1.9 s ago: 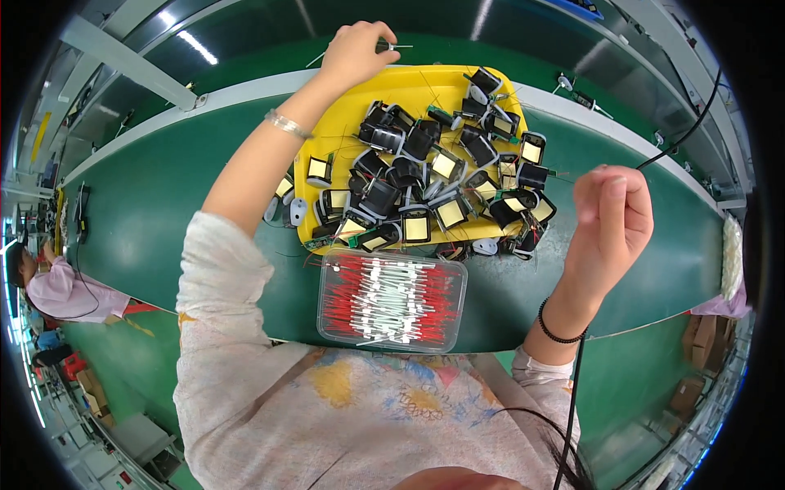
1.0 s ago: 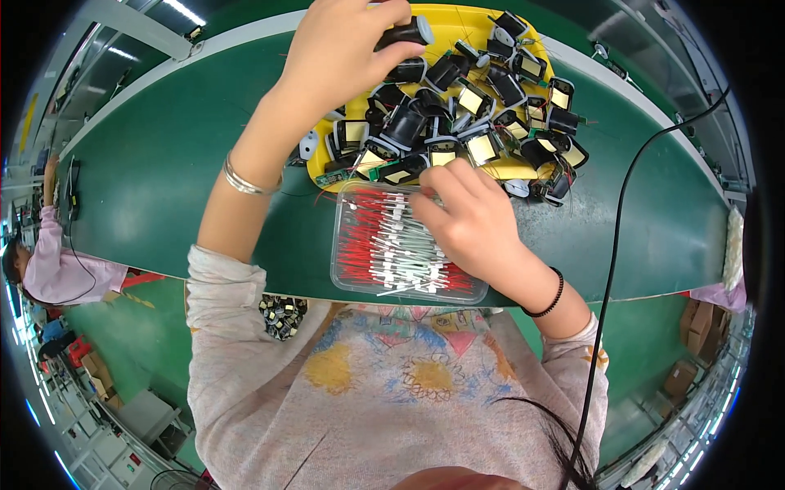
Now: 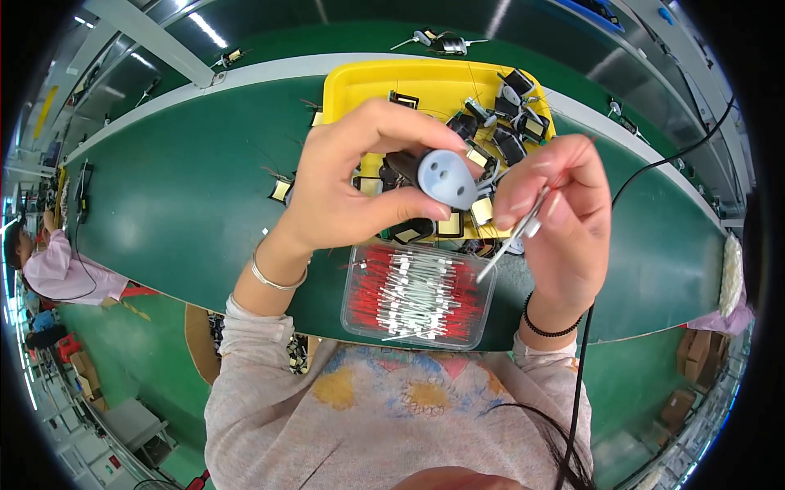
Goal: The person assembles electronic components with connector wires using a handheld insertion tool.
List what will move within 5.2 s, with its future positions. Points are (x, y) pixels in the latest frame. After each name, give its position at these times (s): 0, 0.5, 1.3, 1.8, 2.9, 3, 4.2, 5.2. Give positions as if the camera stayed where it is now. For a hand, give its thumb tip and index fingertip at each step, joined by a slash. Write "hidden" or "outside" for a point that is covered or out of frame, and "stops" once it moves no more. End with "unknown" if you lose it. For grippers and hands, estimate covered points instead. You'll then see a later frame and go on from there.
black component with gray cap: (432, 174) (451, 174) (411, 152) (379, 162) (424, 210) (427, 201) (440, 210) (433, 215)
white probe with red wires: (515, 233) (503, 219) (505, 199) (477, 152) (594, 183) (600, 185) (569, 223) (542, 283)
left hand: (446, 220)/(438, 136) (479, 229)/(488, 107) (437, 201)/(434, 129) (404, 197)/(397, 122) (437, 272)/(453, 212) (442, 263)/(457, 204) (453, 219)/(469, 180) (451, 212)/(460, 182)
right hand: (551, 205)/(539, 161) (531, 179)/(499, 143) (538, 156)/(514, 123) (480, 157)/(497, 102) (570, 199)/(582, 168) (581, 202)/(594, 171) (539, 238)/(578, 202) (488, 298)/(552, 256)

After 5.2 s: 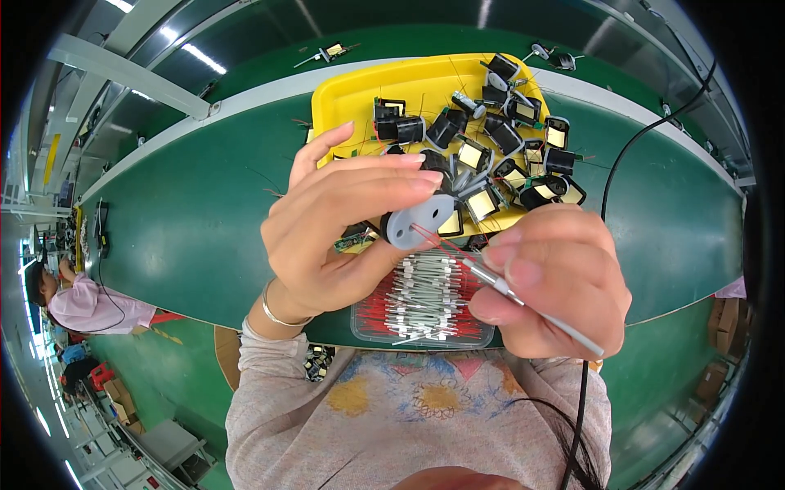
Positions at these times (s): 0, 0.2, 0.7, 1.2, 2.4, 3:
black component with gray cap: (412, 223) (410, 222) (419, 222) (388, 239) (369, 158) (347, 178)
white probe with red wires: (509, 290) (492, 297) (476, 257) (453, 236) (457, 129) (450, 129)
left hand: (423, 219)/(420, 188) (419, 218)/(416, 188) (418, 223)/(425, 185) (426, 281)/(390, 216) (407, 182)/(384, 159) (408, 191)/(379, 162)
right hand: (454, 309)/(513, 261) (447, 308)/(510, 283) (447, 262)/(472, 228) (473, 241)/(480, 226) (448, 147)/(446, 73) (414, 146)/(426, 129)

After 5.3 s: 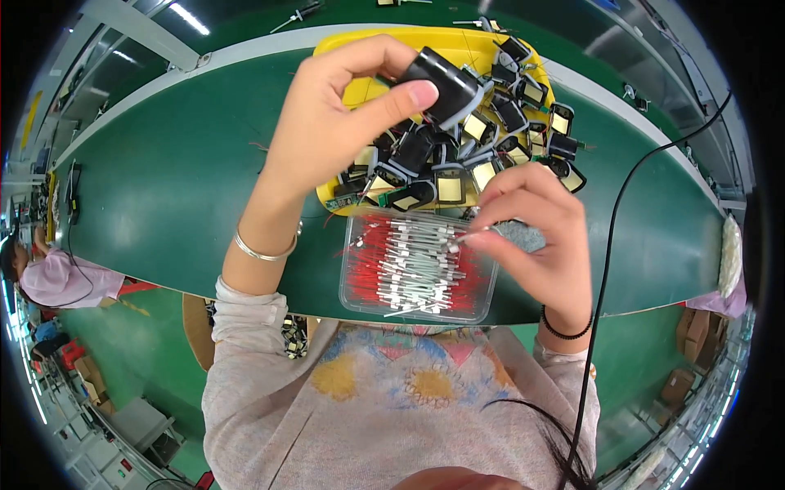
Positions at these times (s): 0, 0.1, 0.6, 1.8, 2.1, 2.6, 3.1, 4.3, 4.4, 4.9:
black component with gray cap: (442, 88) (462, 101) (456, 118) (462, 192) (458, 189) (447, 134) (456, 155) (445, 145) (447, 148) (451, 156)
white probe with red wires: (469, 236) (477, 238) (487, 208) (523, 151) (525, 150) (611, 187) (569, 201) (492, 256) (492, 256) (474, 249)
left hand: (442, 97)/(438, 84) (443, 110)/(446, 84) (443, 82)/(461, 52) (473, 230)/(495, 182) (470, 224)/(495, 175) (475, 185)/(459, 100) (473, 191)/(461, 118) (459, 174)/(437, 112) (461, 176)/(439, 112) (456, 182)/(444, 111)
right hand: (484, 236)/(489, 221) (502, 232)/(509, 214) (526, 165)/(516, 141) (566, 119)/(555, 83) (532, 143)/(539, 114) (610, 169)/(646, 146) (568, 173)/(603, 155) (500, 208)/(577, 198) (503, 215)/(576, 203) (500, 208)/(557, 188)

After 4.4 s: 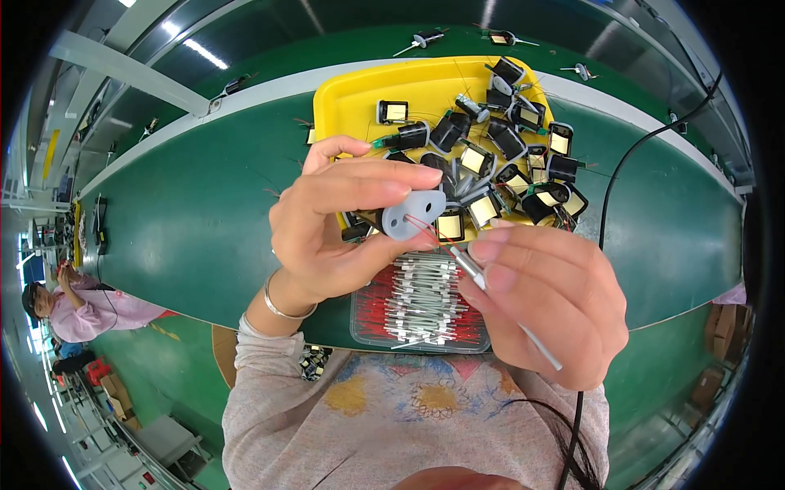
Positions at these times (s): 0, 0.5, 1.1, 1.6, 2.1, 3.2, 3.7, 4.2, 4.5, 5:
black component with gray cap: (408, 214) (410, 224) (404, 222) (396, 248) (413, 173) (392, 31) stops
white probe with red wires: (488, 288) (471, 282) (445, 221) (441, 246) (470, 123) (413, 38) stops
black component with gray cap: (392, 111) (392, 111) (392, 111) (392, 111) (392, 111) (389, 113) (389, 85) (385, 149) (397, 162) (397, 180)
left hand: (431, 232)/(393, 188) (426, 239)/(394, 189) (419, 246)/(398, 209) (417, 270)/(398, 240) (412, 177)/(395, 160) (369, 103)/(385, 98) (401, 106)/(395, 85) (386, 160)/(381, 119) (405, 220)/(400, 159) (405, 241)/(396, 174)
right hand: (461, 271)/(510, 270) (460, 265)/(495, 255) (479, 226)/(474, 215) (463, 263)/(455, 234) (438, 157)/(441, 122) (714, 207)/(665, 173) (458, 264)/(460, 259) (445, 279)/(445, 270) (426, 271)/(422, 255) (424, 267)/(422, 251)

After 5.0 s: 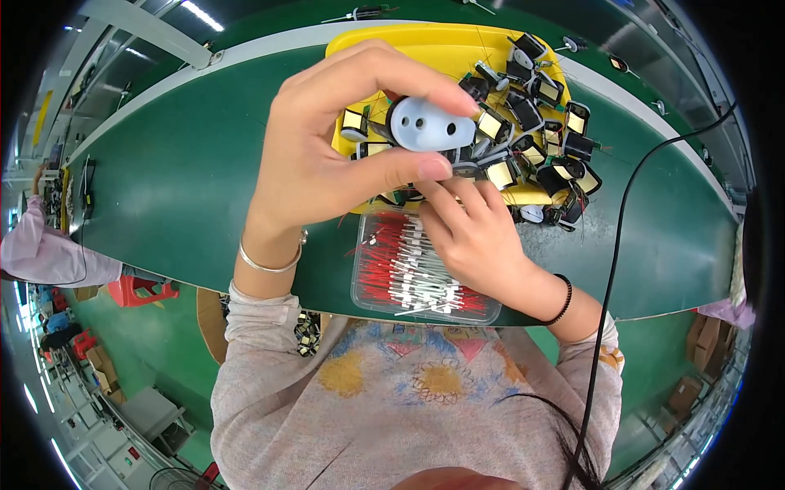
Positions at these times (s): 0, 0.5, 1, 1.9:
black component with gray cap: (427, 125) (428, 139) (448, 189) (471, 152)
white probe with red wires: hidden (522, 165) (528, 151) (592, 179)
left hand: (445, 180)/(444, 102) (431, 202)/(433, 110) (445, 255)/(468, 186) (475, 183)/(474, 121)
right hand: (438, 228)/(438, 211) (560, 185)/(549, 154) (537, 177)/(558, 106) (571, 183)/(584, 155)

